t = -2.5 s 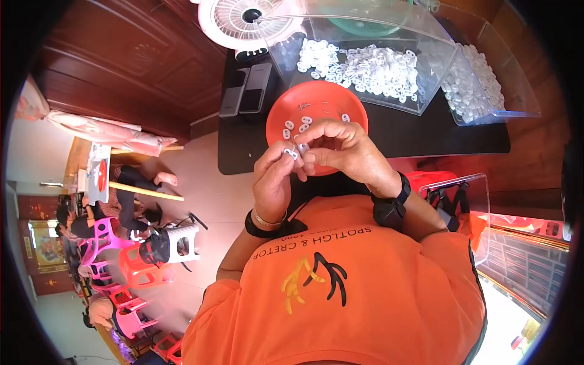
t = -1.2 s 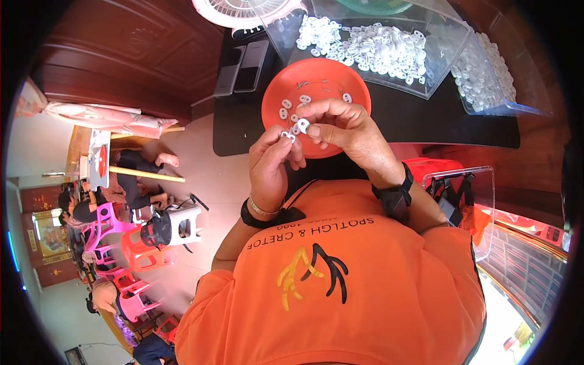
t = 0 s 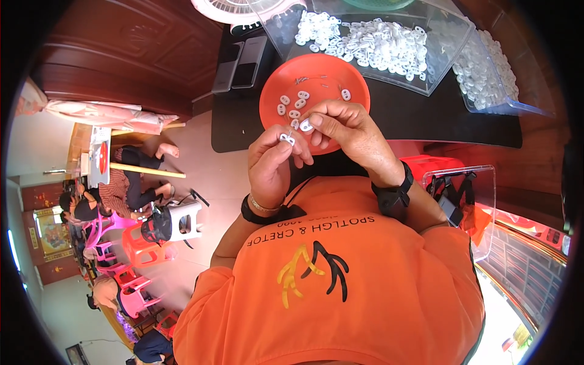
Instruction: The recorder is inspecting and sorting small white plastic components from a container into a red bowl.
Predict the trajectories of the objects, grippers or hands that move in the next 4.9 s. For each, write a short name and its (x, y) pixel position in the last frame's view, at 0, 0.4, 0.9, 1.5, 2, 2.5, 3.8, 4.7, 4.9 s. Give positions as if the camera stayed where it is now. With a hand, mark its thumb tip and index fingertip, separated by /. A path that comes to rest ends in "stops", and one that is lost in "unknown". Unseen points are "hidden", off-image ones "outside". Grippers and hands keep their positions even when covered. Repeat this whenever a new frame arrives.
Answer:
white oval two-hole shell: (307, 125) (298, 125) (302, 123) (303, 123) (300, 129) (302, 126) (303, 144) (303, 144) (307, 143)
left hand: (283, 143)/(297, 150) (290, 140)/(304, 144) (290, 139)/(293, 153) (294, 140)/(295, 155) (296, 140)/(300, 153) (295, 133)/(310, 132) (287, 143)/(305, 146) (290, 144)/(299, 158) (294, 142)/(300, 159)
right hand: (312, 118)/(304, 126) (308, 126)/(297, 120) (312, 125)/(302, 116) (311, 125)/(302, 117) (310, 130)/(302, 125) (306, 142)/(303, 128) (301, 156)/(296, 138) (298, 162)/(297, 140) (303, 160)/(303, 141)

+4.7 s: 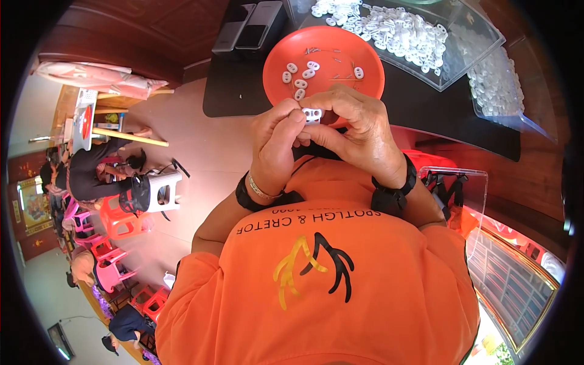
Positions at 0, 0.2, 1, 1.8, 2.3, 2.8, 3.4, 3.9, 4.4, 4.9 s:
small white plastic insert: hidden hidden hidden hidden hidden hidden hidden hidden (324, 47) (302, 92)
left hand: (298, 113)/(304, 130) (303, 112)/(305, 131) (299, 106)/(305, 124) (273, 107)/(288, 121) (266, 110)/(279, 125) (274, 109)/(288, 123) (277, 109)/(291, 122) (279, 107)/(291, 121) (288, 90)/(311, 102) (292, 86)/(308, 94)
right hand: (304, 134)/(308, 110) (309, 132)/(314, 112) (326, 120)/(326, 100) (366, 63)/(363, 58) (355, 72)/(353, 70) (347, 84)/(345, 77) (371, 1)/(373, 4) (372, 2)/(375, 3) (332, 39)/(333, 42) (309, 87)/(308, 79)

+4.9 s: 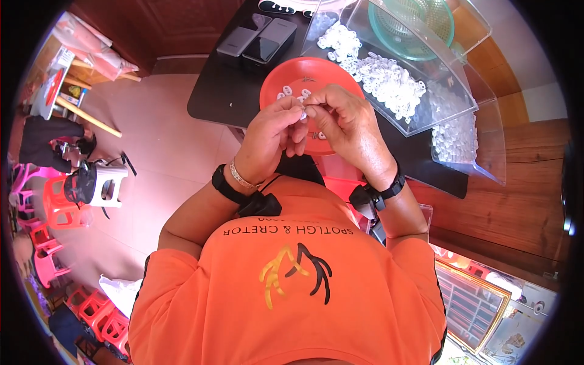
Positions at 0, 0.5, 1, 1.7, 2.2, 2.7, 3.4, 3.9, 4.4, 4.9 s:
white oval two-hole shell: (322, 135) (322, 135) (322, 135) (322, 135) (322, 135) (322, 135) hidden hidden (324, 134) (320, 116)
small white plastic insert: (303, 114) (278, 105) (281, 114) (279, 111) (281, 114) (301, 120) (304, 125) (303, 127) (295, 119) (294, 118)
left hand: (296, 106)/(306, 117) (274, 102)/(278, 114) (276, 112)/(280, 121) (274, 110)/(277, 120) (277, 114)/(281, 122) (299, 120)/(299, 128) (302, 127)/(300, 134) (305, 127)/(297, 137) (290, 119)/(289, 130) (291, 117)/(291, 128)
right hand: (313, 112)/(314, 104) (330, 117)/(327, 113) (327, 124)/(325, 114) (326, 91)/(325, 90) (316, 96)/(313, 89) (324, 119)/(319, 114) (313, 118)/(311, 126) (308, 124)/(312, 128) (329, 136)/(329, 127) (322, 120)/(324, 115)

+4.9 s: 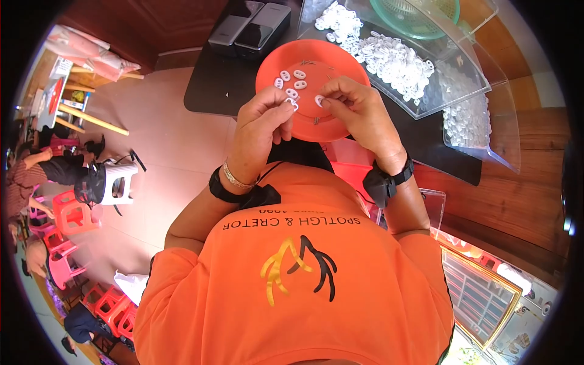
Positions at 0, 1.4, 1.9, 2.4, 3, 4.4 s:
white oval two-hole shell: (320, 100) (304, 112) (305, 112) (315, 110) (310, 109) (309, 111)
small white plastic insert: (292, 104) (295, 109) (299, 113) (299, 113) (301, 116) (305, 117)
left hand: (288, 103)/(289, 114) (291, 108)/(299, 113) (293, 109)/(302, 115) (292, 109)/(300, 117) (297, 113)/(295, 126) (303, 115)/(303, 126)
right hand: (324, 104)/(325, 99) (312, 117)/(307, 105) (310, 121)/(305, 104) (320, 114)/(317, 107) (323, 107)/(312, 99) (319, 116)/(311, 106)

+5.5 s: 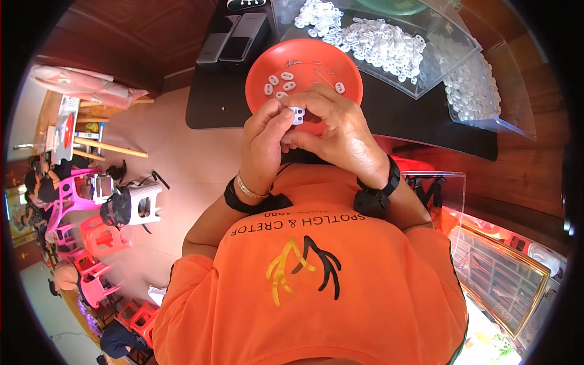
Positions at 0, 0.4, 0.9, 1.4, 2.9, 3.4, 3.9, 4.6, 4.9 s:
left hand: (285, 109)/(295, 116) (279, 112)/(288, 129) (279, 114)/(287, 130) (280, 116)/(287, 130) (254, 118)/(267, 129) (252, 118)/(264, 130) unknown
right hand: (292, 133)/(288, 106) (290, 130)/(289, 112) (287, 127)/(289, 115) (292, 131)/(293, 116) (321, 80)/(322, 82) (317, 84)/(318, 81) (341, 21)/(344, 18) (355, 16)/(351, 16) (349, 19)/(353, 20)

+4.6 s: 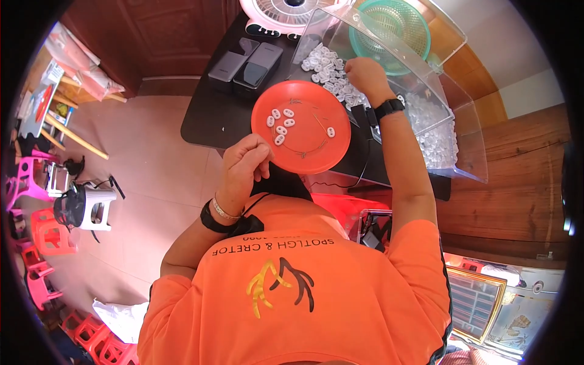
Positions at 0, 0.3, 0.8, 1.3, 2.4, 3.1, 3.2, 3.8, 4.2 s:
small white plastic insert: hidden hidden (318, 101) (297, 160) (274, 146) (287, 150) (291, 152) (299, 156) (295, 159)
left hand: (261, 147)/(268, 158) (264, 147)/(269, 160) (271, 141)/(280, 152) (291, 151)/(294, 161) (273, 146)/(273, 155) (284, 152)/(284, 160) (289, 153)/(288, 161) (297, 159)/(296, 165) (296, 160)/(291, 169)
right hand: (351, 70)/(347, 69) (344, 71)/(346, 72) (328, 102)/(327, 101) (307, 166)/(305, 154) (317, 99)/(319, 99) (317, 133)/(314, 133) (312, 140)/(309, 142) (307, 150)/(307, 155) (299, 157)/(302, 160)

